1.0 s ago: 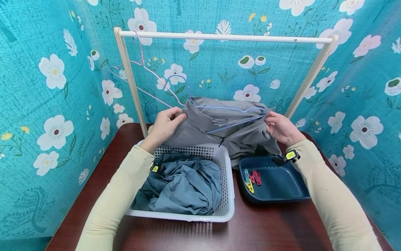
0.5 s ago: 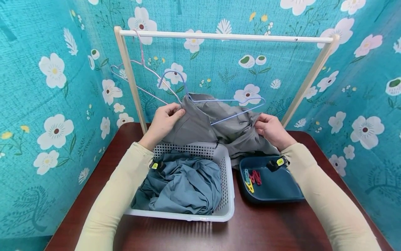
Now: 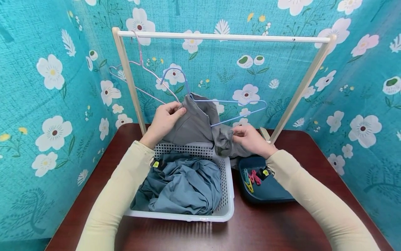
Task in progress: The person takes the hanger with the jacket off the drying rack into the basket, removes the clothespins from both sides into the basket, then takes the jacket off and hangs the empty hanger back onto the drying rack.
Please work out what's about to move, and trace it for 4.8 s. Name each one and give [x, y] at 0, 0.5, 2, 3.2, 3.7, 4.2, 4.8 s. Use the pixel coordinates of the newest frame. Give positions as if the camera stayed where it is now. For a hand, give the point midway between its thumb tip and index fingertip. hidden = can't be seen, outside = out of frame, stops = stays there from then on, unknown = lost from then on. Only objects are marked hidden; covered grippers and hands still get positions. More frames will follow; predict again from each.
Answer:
gray jacket: [210, 132] [210, 135] [214, 143] [212, 144] [212, 145] [211, 146] [209, 146]
blue wire hanger: [196, 110] [193, 109] [199, 126] [211, 126] [218, 125] [222, 126] [230, 125]
left hand: [187, 112] [187, 111] [193, 120] [185, 123] [179, 130] [175, 132] [164, 131]
right hand: [235, 138] [219, 155] [247, 126] [260, 131] [266, 130] [269, 131] [277, 133]

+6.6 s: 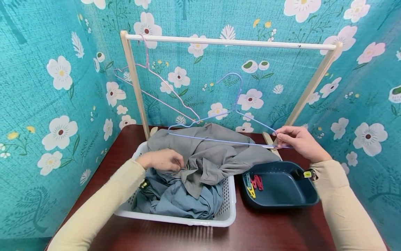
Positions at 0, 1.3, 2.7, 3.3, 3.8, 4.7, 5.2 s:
blue wire hanger: [233, 125] [240, 107] [209, 90] [193, 89] [185, 87] stops
left hand: [183, 168] [146, 105] [146, 104] [146, 104] [146, 104] [146, 105] [150, 125]
right hand: [280, 136] [284, 121] [249, 103] [232, 103] [223, 104] [229, 118] [253, 137]

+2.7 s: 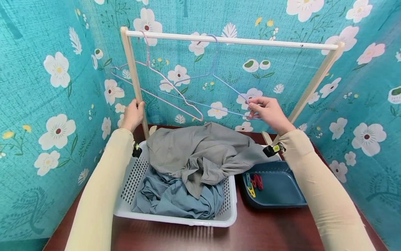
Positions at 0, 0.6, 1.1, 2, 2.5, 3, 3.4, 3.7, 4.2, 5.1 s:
blue wire hanger: [210, 89] [193, 88] [185, 86] stops
left hand: [146, 103] [146, 103] [145, 103] [146, 103] [149, 124] [162, 134] [171, 136] [176, 138] [177, 137] [189, 170]
right hand: [251, 103] [233, 102] [225, 103] [230, 118] [254, 137] [263, 152] [257, 155] [251, 153] [251, 161] [226, 165]

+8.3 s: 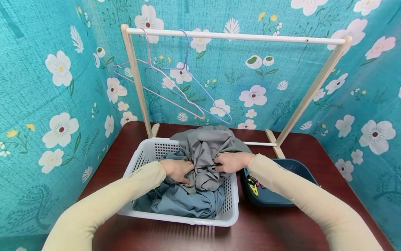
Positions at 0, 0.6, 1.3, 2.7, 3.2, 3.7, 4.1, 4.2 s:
gray jacket: [209, 155] [207, 158] [209, 157] [206, 156] [205, 160] stops
left hand: [196, 177] [191, 148] [201, 137] [196, 145] [197, 166] [192, 169] [183, 142] [177, 132]
right hand: [222, 169] [237, 151] [238, 152] [233, 141] [220, 163] [222, 160] [240, 149] [243, 148]

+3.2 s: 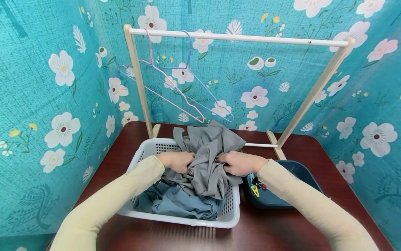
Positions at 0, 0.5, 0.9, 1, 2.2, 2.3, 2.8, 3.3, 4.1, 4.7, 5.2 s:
gray jacket: [206, 161] [206, 162] [205, 163] [206, 163] [206, 162] [206, 161] [203, 163] [204, 169] [202, 170] [202, 169] [202, 175]
left hand: [198, 167] [193, 170] [185, 143] [178, 133] [192, 139] [192, 135] [192, 133] [196, 169] [187, 152] [193, 128] [191, 142]
right hand: [221, 164] [224, 161] [241, 150] [245, 149] [241, 145] [241, 142] [228, 149] [217, 173] [229, 171] [233, 181] [235, 174]

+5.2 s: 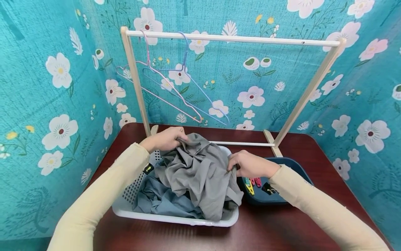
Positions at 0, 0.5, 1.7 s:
left hand: [189, 142] [196, 162] unknown
right hand: [232, 173] [219, 163] unknown

